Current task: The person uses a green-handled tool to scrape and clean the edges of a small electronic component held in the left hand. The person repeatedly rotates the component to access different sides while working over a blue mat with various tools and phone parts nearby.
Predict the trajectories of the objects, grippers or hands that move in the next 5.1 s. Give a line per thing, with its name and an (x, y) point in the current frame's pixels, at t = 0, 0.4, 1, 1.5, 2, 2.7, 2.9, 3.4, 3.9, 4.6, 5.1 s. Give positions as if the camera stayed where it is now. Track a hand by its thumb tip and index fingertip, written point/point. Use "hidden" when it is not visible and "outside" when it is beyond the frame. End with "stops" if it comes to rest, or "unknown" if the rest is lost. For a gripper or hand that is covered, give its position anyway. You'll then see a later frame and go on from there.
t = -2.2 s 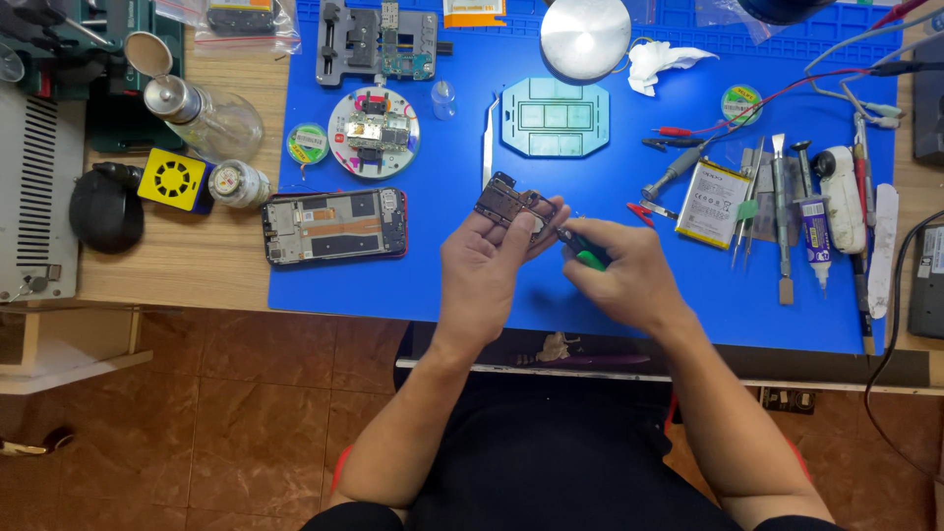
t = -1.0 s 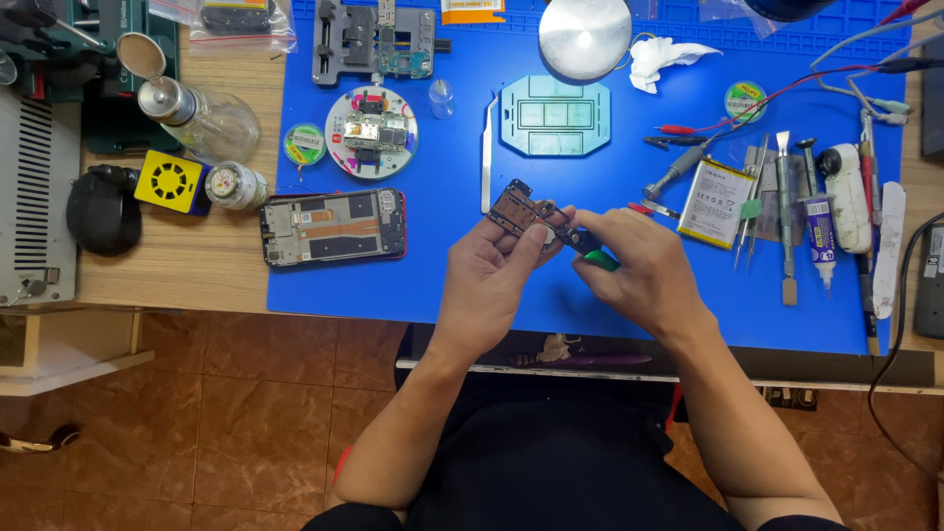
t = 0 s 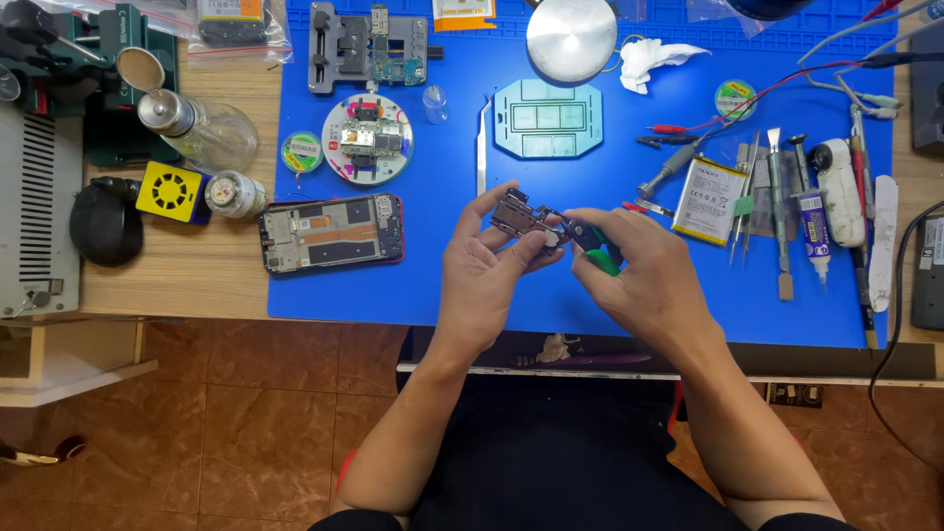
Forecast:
small phone circuit board: (528, 220) (504, 209) (521, 230) (526, 239) (525, 241) (522, 248) (522, 247) (517, 231) (491, 205) (534, 229) (516, 211)
green-handled cutters: (597, 251) (631, 246) (589, 257) (586, 260) (583, 261) (579, 260) (578, 259) (568, 248) (619, 240) (645, 244) (645, 244)
small white sticker: (550, 237) hidden hidden hidden hidden hidden hidden hidden (503, 196) (522, 202) (535, 206)
left hand: (542, 236)/(516, 186) (514, 217)/(497, 180) (540, 228)/(521, 228) (545, 237)/(525, 239) (544, 239)/(526, 238) (543, 243)/(528, 244) (543, 244)/(529, 242) (542, 220)/(538, 196) (485, 181)/(491, 174) (540, 204)/(549, 188) (530, 208)/(527, 183)
right hand: (572, 241)/(564, 213) (592, 263)/(588, 210) (574, 251)/(568, 203) (573, 250)/(567, 207) (580, 250)/(570, 206) (578, 248)/(561, 209) (578, 248)/(562, 209) (563, 247)/(562, 211) (594, 241)/(614, 212) (556, 203)/(558, 198) (603, 217)/(599, 215)

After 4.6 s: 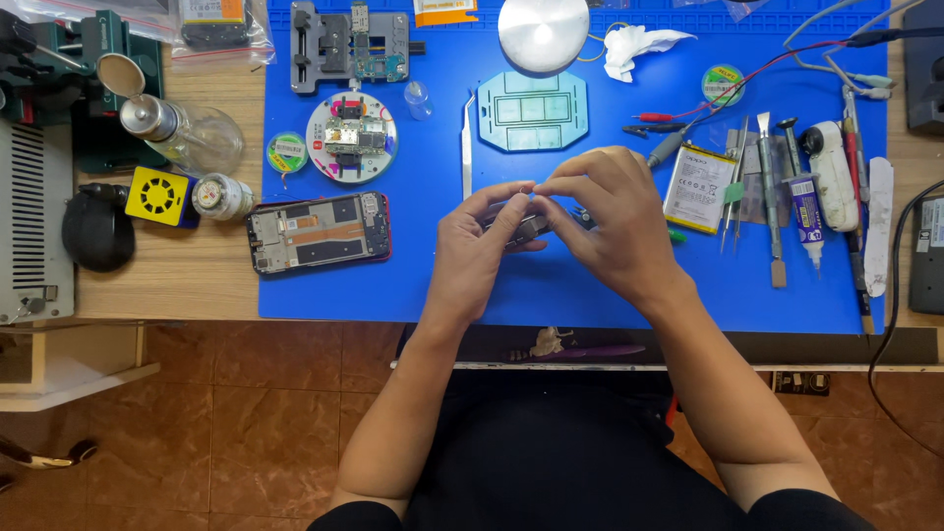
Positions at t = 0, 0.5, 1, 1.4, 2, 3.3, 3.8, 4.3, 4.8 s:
small phone circuit board: (519, 223) (501, 205) (506, 201) (505, 199) (505, 210) (501, 202) (508, 210) (513, 215) (511, 228)
left hand: (524, 197)/(533, 181) (514, 201)/(512, 176) (518, 204)/(515, 170) (521, 199)/(517, 166) (521, 212)/(522, 172) (514, 205)/(517, 167) (521, 213)/(523, 172) (524, 225)/(527, 175) (519, 233)/(526, 184)
right hand: (540, 195)/(541, 190) (591, 208)/(586, 206) (574, 208)/(562, 200) (535, 189)/(535, 181) (540, 199)/(532, 193) (541, 206)/(527, 200) (544, 205)/(541, 204) (546, 206)/(543, 205) (541, 227)/(539, 220)

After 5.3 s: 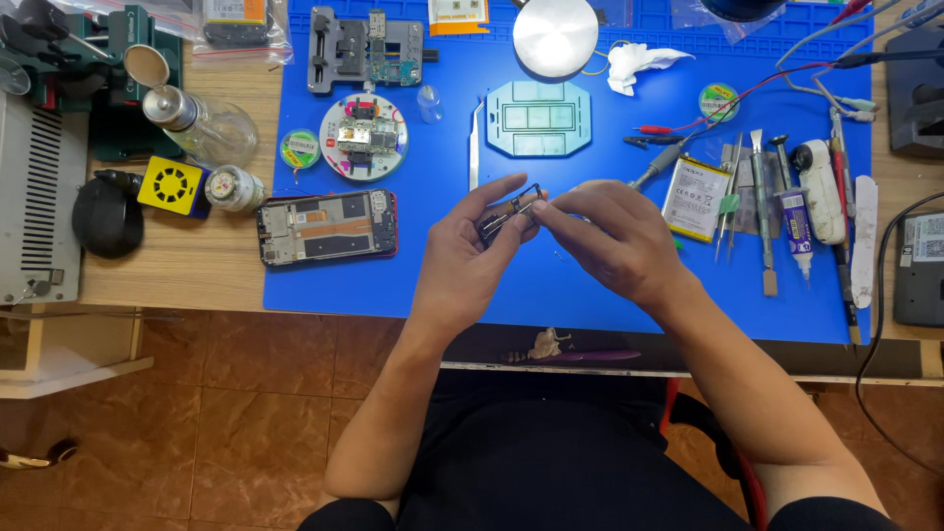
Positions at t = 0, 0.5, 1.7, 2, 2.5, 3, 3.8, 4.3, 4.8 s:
small phone circuit board: (510, 215) (509, 217) (501, 203) (499, 202) (482, 197) (441, 213) (458, 206) (380, 217) (438, 209)
green-handled cutters: (618, 246) (618, 246) (618, 246) (618, 246) (618, 246) (618, 246) (616, 243) (445, 185) (434, 182)
small white sticker: hidden hidden (628, 188) (626, 205) hidden hidden (516, 285) stops
left hand: (526, 221)/(527, 172) (519, 221)/(525, 179) (515, 205)/(520, 178) (514, 196)/(515, 180) (495, 193)/(491, 181) (446, 213)/(445, 196) (459, 208)/(459, 180) (380, 220)/(370, 189) (442, 215)/(442, 181)
right hand: (549, 208)/(532, 207) (541, 208)/(539, 206) (630, 199)/(634, 188) (624, 217)/(629, 207) (599, 218)/(595, 207) (530, 274)/(528, 266) (600, 259)/(629, 224) (432, 201)/(466, 180) (567, 216)/(568, 207)

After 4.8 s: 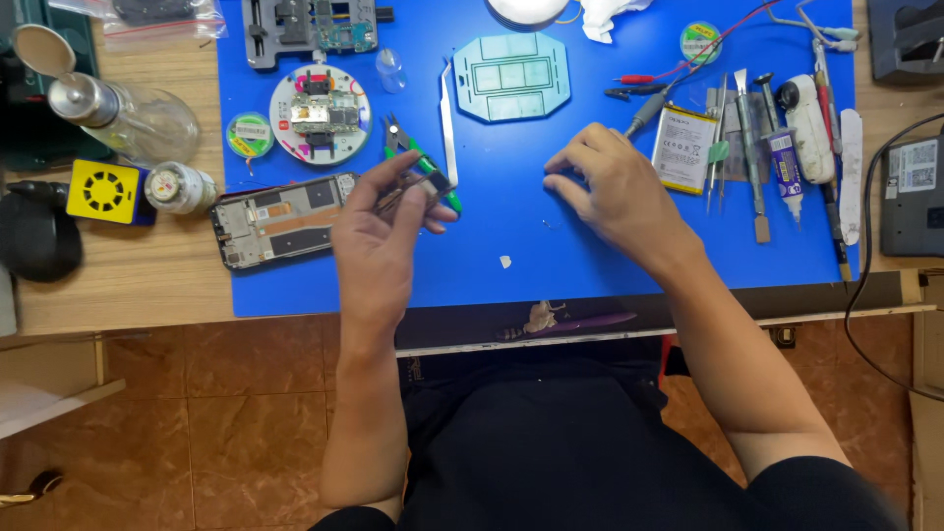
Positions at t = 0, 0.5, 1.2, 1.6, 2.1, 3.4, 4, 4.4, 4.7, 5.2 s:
small phone circuit board: (413, 186) (474, 187) (487, 148) (495, 132) (495, 132) (511, 172) stops
silver and yellow phone battery: (683, 149) (683, 149) (683, 149) (683, 149) (683, 149) (683, 149) (683, 149) (683, 149) (705, 133) (641, 189)
red test lead with clip: (636, 78) (636, 78) (636, 78) (636, 78) (636, 78) (694, 175) (670, 189) (777, 150) stops
small red alligator clip: (609, 168) (609, 168) (609, 168) (609, 168) (609, 168) (626, 170) (641, 189) (757, 168) stops
left hand: (417, 192)/(413, 154) (474, 194)/(477, 153) (484, 155)/(487, 113) (493, 140)/(493, 99) (496, 133)/(478, 97) (608, 180)/(618, 164) (599, 188)/(619, 181) (666, 165)/(652, 122) (686, 152)/(675, 101) (630, 198)/(622, 178)
right hand: (550, 179)/(551, 169) (556, 229)/(553, 220) (560, 329)/(576, 320) (576, 325)/(572, 317) (641, 147)/(635, 128) (673, 183)/(672, 164) (632, 192)/(631, 185) (807, 97)/(874, 36) (698, 181)/(708, 162) (647, 187)/(648, 186)

